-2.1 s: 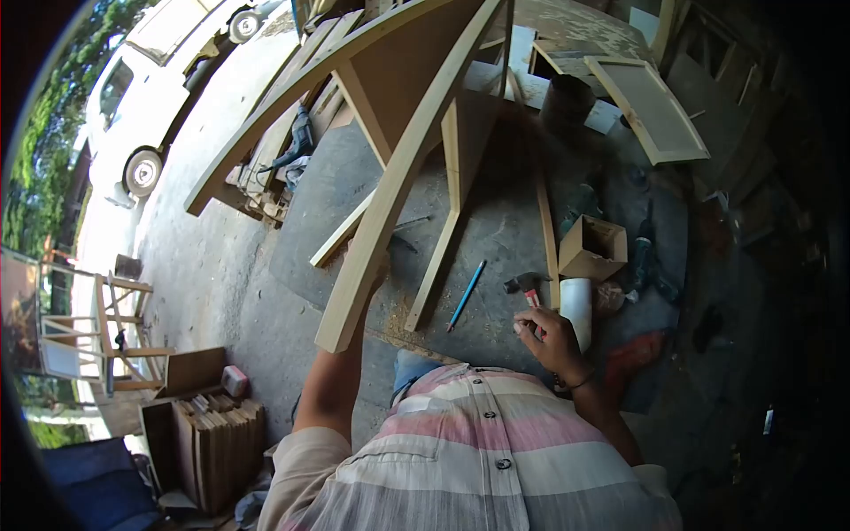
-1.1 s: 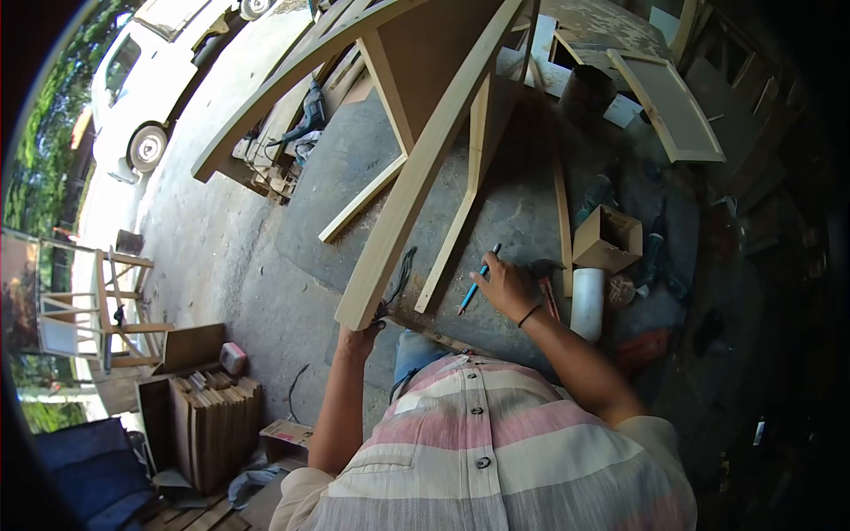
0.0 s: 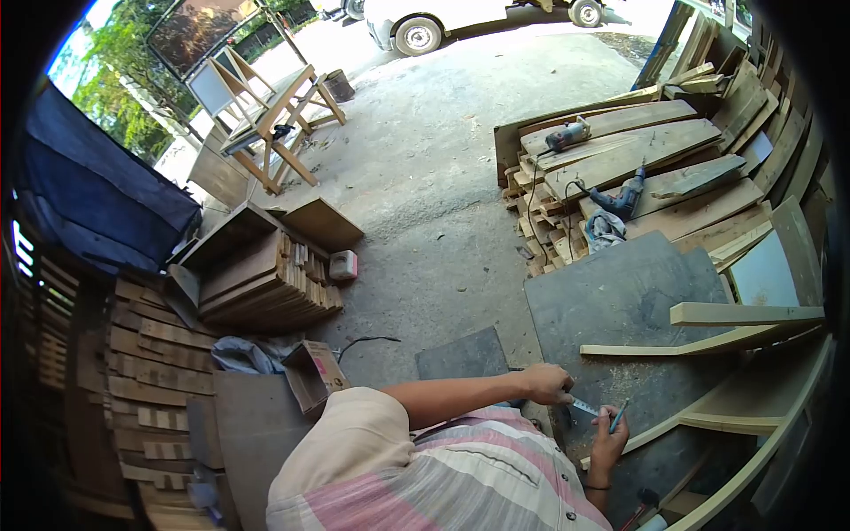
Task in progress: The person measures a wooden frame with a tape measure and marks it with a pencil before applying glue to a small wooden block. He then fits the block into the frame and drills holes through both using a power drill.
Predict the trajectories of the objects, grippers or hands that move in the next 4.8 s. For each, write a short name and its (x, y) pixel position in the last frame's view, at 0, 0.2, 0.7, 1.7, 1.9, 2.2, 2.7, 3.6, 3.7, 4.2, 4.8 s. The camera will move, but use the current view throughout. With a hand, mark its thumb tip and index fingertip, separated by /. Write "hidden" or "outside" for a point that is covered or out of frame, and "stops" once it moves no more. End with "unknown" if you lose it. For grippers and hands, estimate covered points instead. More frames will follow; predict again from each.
tape measure: (562, 392) (561, 393) (568, 392) (404, 153) hidden hidden hidden hidden hidden hidden hidden
blue pencil: (618, 417) (621, 417) (616, 423) (533, 176) (503, 128) (414, 69) (423, 76) (299, 65) (295, 69) (275, 77) (268, 92)
left hand: (570, 402)/(561, 394) (569, 404)/(559, 394) (575, 405)/(568, 391) (408, 150)/(409, 153) (340, 191)/(338, 198) (341, 211)/(339, 221) (311, 97)/(311, 103) (264, 92)/(265, 96) (259, 98)/(259, 101) (262, 104)/(259, 109) (265, 103)/(263, 105)
right hand: (602, 411)/(604, 408) (603, 415)/(602, 418) (602, 417)/(603, 418) (523, 165)/(524, 183) (493, 122)/(498, 135) (404, 66)/(409, 73) (414, 77)/(418, 84) (293, 65)/(296, 70) (289, 69)/(291, 74) (270, 77)/(273, 80) (266, 89)/(263, 91)

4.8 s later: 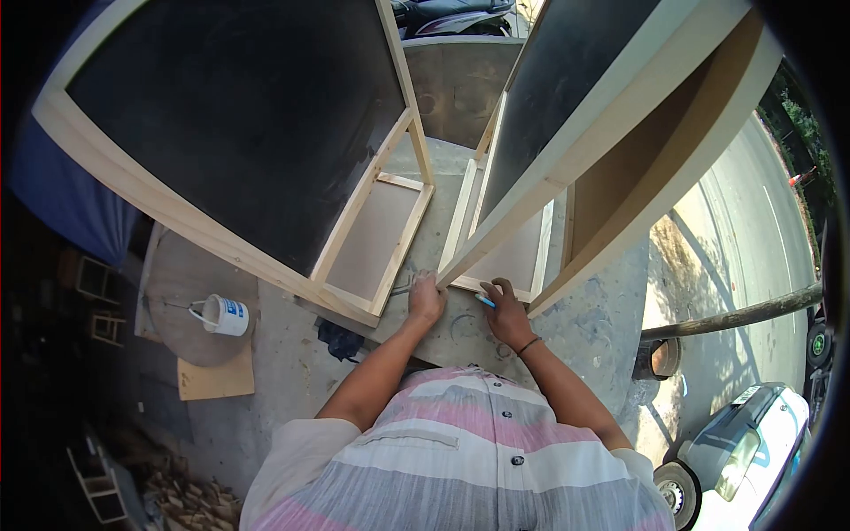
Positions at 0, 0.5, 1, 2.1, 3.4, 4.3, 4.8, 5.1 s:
blue pencil: (487, 301) (490, 296) (492, 289) (488, 278) (572, 320) (565, 316) stops
wooden A-frame chalkboard easel: (564, 146) (568, 145) (561, 151) (569, 156) (578, 175) stops
left hand: (443, 290)/(437, 278) (437, 288)/(433, 274) (435, 286)/(431, 274) (440, 295)/(438, 280) (442, 284)/(449, 277) (458, 277)/(445, 273) stops
right hand: (484, 303)/(486, 286) (490, 300)/(488, 282) (492, 297)/(495, 279) (493, 297)/(499, 281) (562, 317)/(559, 318) (545, 305)/(555, 303) stops

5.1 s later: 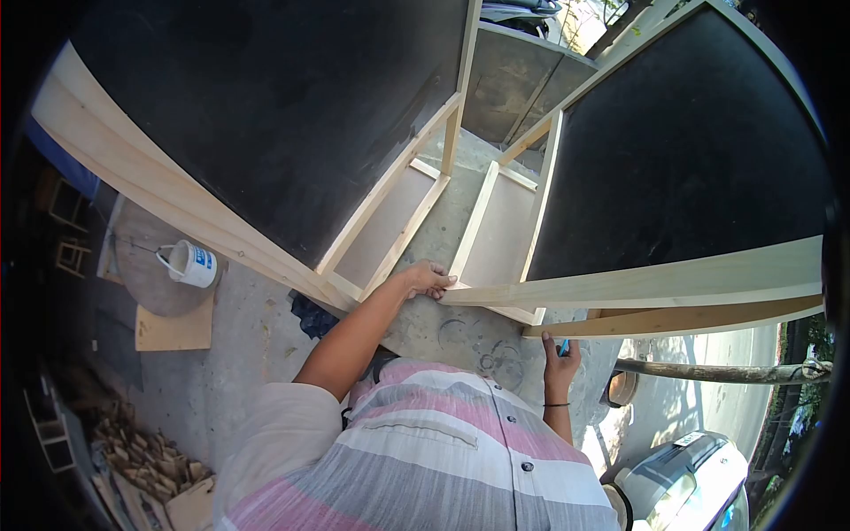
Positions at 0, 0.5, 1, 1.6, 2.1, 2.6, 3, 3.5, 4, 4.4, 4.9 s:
blue pencil: (563, 348) (565, 349) (564, 346) (563, 349) (560, 354) (558, 358) (557, 361) (570, 361) (572, 372) (575, 346) (599, 325)
wooden A-frame chalkboard easel: (627, 226) (625, 229) (624, 225) (638, 230) (646, 243) (643, 246) (636, 231) (607, 214) (588, 193) (602, 191) (607, 174)
left hand: (458, 279)/(452, 283) (459, 285)/(449, 282) (458, 285)/(445, 280) (475, 248)/(458, 237) (493, 165)/(497, 173) (495, 171)/(490, 178) (489, 198)/(478, 202) (463, 268)/(447, 267) (456, 268)/(443, 275) (451, 280)/(445, 274) (454, 277)/(451, 268)

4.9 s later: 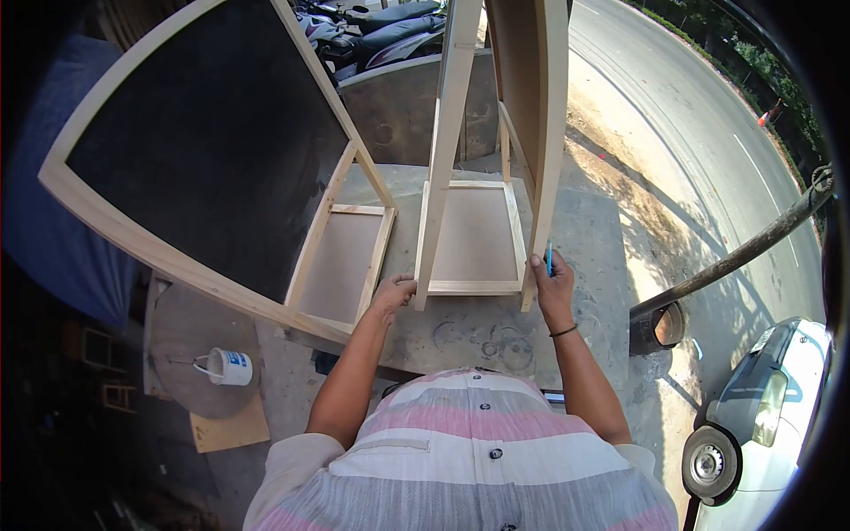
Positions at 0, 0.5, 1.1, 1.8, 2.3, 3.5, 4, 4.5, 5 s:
blue pencil: (549, 262) (558, 158) (556, 118) (552, 103) (552, 107) (552, 110) (549, 109) (549, 111) (552, 115)
wooden A-frame chalkboard easel: (491, 133) (481, 95) (479, 81) (477, 72) (476, 75) (479, 73) (492, 80) (492, 86) (484, 83)
left hand: (418, 283)/(417, 278) (409, 241)/(417, 225) (435, 235)/(413, 194) (423, 223)/(406, 187) (425, 225)/(407, 189) (405, 208)/(411, 209) (432, 177)/(435, 184) (434, 175)/(440, 179) (425, 179)/(436, 183)
right hand: (531, 254)/(535, 262) (538, 152)/(539, 175) (535, 110)/(538, 137) (533, 100)/(535, 123) (533, 104)/(535, 125) stops

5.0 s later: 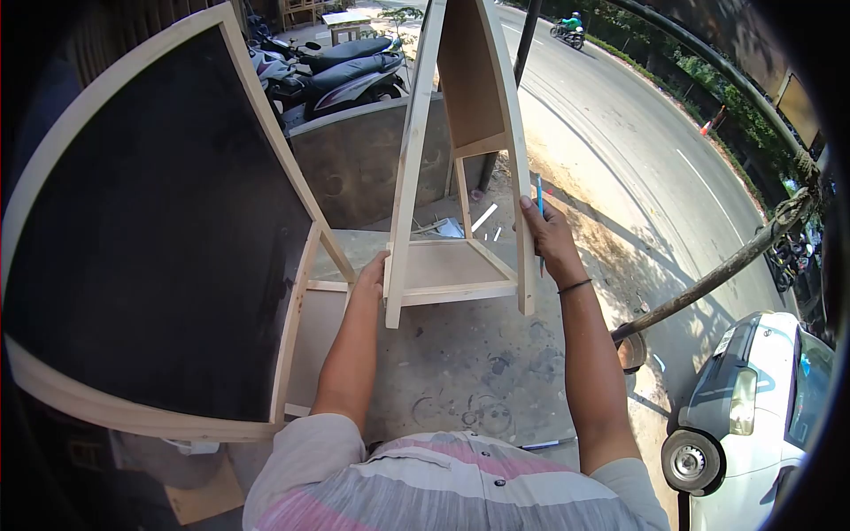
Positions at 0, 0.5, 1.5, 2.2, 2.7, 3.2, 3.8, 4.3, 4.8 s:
blue pencil: (541, 203) (537, 194) (538, 196) (535, 324) (520, 380) (520, 361) hidden hidden (496, 364)
wooden A-frame chalkboard easel: (458, 153) (458, 156) (458, 151) (476, 212) (493, 238) (486, 238) (490, 241) (490, 221) (467, 205)
left hand: (389, 250)/(400, 254) (358, 285)/(370, 289) (371, 302)/(378, 282) (394, 359)/(391, 350) (400, 378)/(394, 368) (393, 375)/(392, 368) (396, 377)/(394, 369) (394, 371)/(389, 364) (388, 364)/(384, 357)
right hand: (525, 198)/(521, 218) (524, 193)/(517, 213) (525, 196)/(518, 215) (520, 325)/(520, 328) (504, 383)/(507, 373) (505, 361)/(504, 360) (492, 366)/(490, 364) (489, 370)/(487, 367) (482, 367)/(482, 365)

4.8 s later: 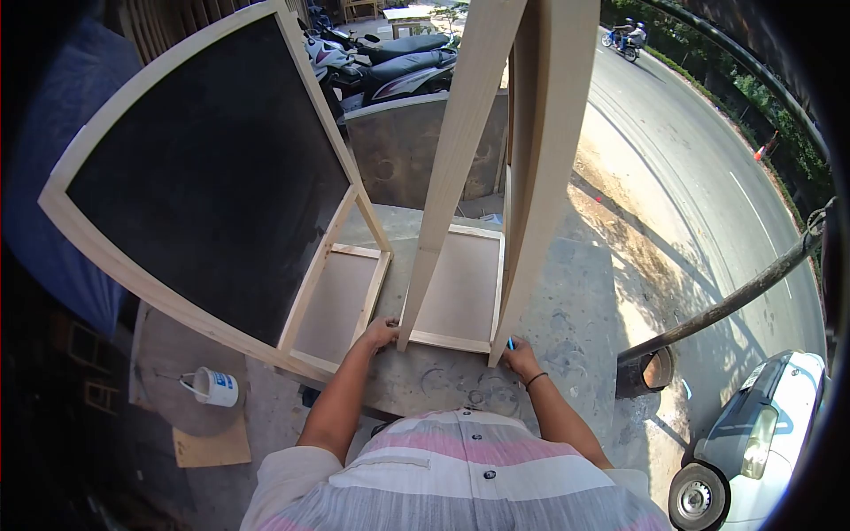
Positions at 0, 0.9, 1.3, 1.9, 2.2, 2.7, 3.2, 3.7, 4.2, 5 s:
blue pencil: (510, 345) (526, 356) (517, 399) (476, 484) outside outside outside outside outside outside
wooden A-frame chalkboard easel: (489, 179) (467, 226) stops
left hand: (406, 331)/(404, 324) (390, 344)/(384, 343) (398, 425)/(395, 416) (344, 509)/(340, 507) outside/(334, 530) outside outside outside outside outside
right hand: (495, 346)/(496, 345) (511, 363)/(513, 367) (506, 407)/(506, 410) (465, 486)/(459, 491) outside outside outside outside outside (246, 529)/outside

